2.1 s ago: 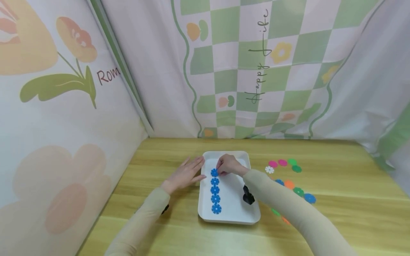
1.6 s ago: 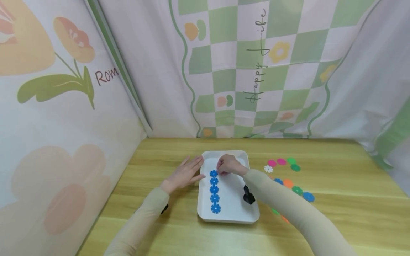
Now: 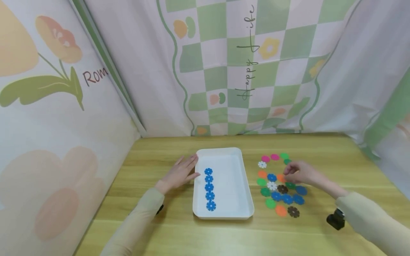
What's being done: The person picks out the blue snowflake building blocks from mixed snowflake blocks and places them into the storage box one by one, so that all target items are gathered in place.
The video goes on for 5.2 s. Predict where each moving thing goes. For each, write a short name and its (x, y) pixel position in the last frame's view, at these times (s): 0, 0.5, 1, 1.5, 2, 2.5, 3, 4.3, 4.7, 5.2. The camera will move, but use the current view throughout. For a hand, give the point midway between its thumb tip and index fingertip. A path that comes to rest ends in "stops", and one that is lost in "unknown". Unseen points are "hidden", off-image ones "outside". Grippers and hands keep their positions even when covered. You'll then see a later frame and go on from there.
blue snowflake block: (301, 191) (301, 191) (302, 190) (302, 189) (302, 188) (288, 182) (262, 180) (228, 203) stops
right hand: (293, 178) (308, 184) (313, 187) (313, 190) (313, 186) (299, 180) (272, 177) (237, 198) (236, 199) (240, 195)

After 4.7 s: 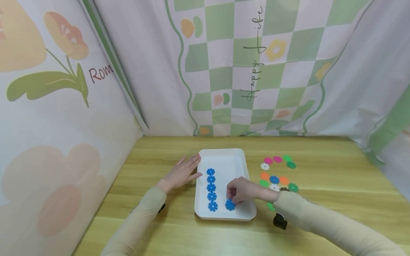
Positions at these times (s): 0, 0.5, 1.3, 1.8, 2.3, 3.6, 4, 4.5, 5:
blue snowflake block: (301, 203) (301, 203) (301, 203) (301, 203) (302, 202) (291, 194) (268, 186) (245, 186) (233, 191)
right hand: (239, 201) (243, 196) (284, 192) (307, 196) (311, 201) (300, 192) (278, 183) (255, 184) (242, 187)

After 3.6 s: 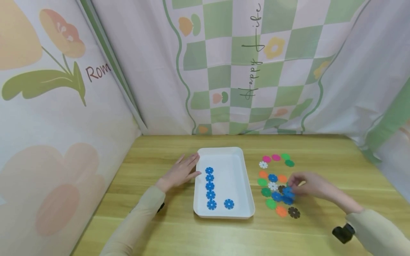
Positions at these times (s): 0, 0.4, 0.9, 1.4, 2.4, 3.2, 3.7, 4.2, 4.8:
blue snowflake block: (289, 192) (266, 184) (243, 185) (231, 190) (228, 194) stops
right hand: (298, 190) (276, 181) (253, 182) (241, 186) (237, 190) (248, 181) (282, 182) (297, 195) (297, 200)

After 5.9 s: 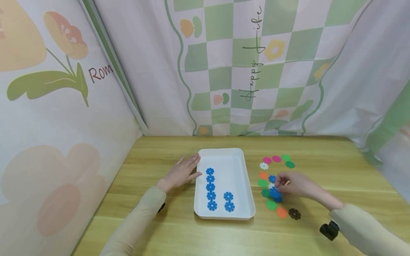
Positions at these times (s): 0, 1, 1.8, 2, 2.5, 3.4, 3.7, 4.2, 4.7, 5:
blue snowflake block: (275, 193) (236, 179) (229, 186) stops
right hand: (284, 189) (246, 176) (237, 182) (237, 182) (236, 183) (266, 173) (277, 172) (282, 177) stops

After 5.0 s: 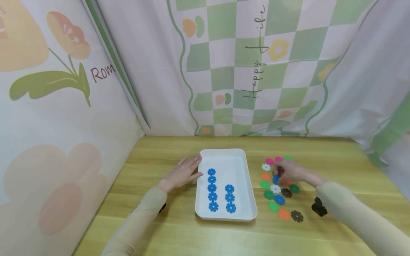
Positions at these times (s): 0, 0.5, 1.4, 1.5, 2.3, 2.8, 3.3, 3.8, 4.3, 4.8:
blue snowflake block: (277, 179) (278, 177) (248, 168) (243, 169) (232, 179) (230, 180) stops
right hand: (286, 180) (287, 174) (258, 165) (254, 166) (241, 175) (238, 176) (237, 176) (242, 171) (265, 173) (281, 191)

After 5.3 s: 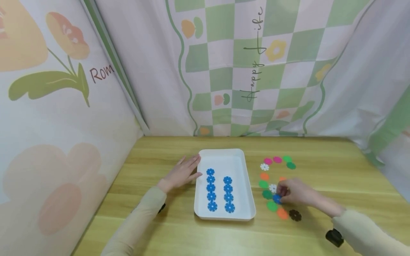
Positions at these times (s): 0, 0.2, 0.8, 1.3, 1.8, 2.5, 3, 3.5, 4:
blue snowflake block: (277, 199) (277, 199) (278, 199) (274, 195) (256, 174) (233, 167) (228, 169) stops
right hand: (288, 199) (287, 200) (288, 200) (284, 192) (265, 171) (244, 164) (238, 166) (237, 169) (237, 169)

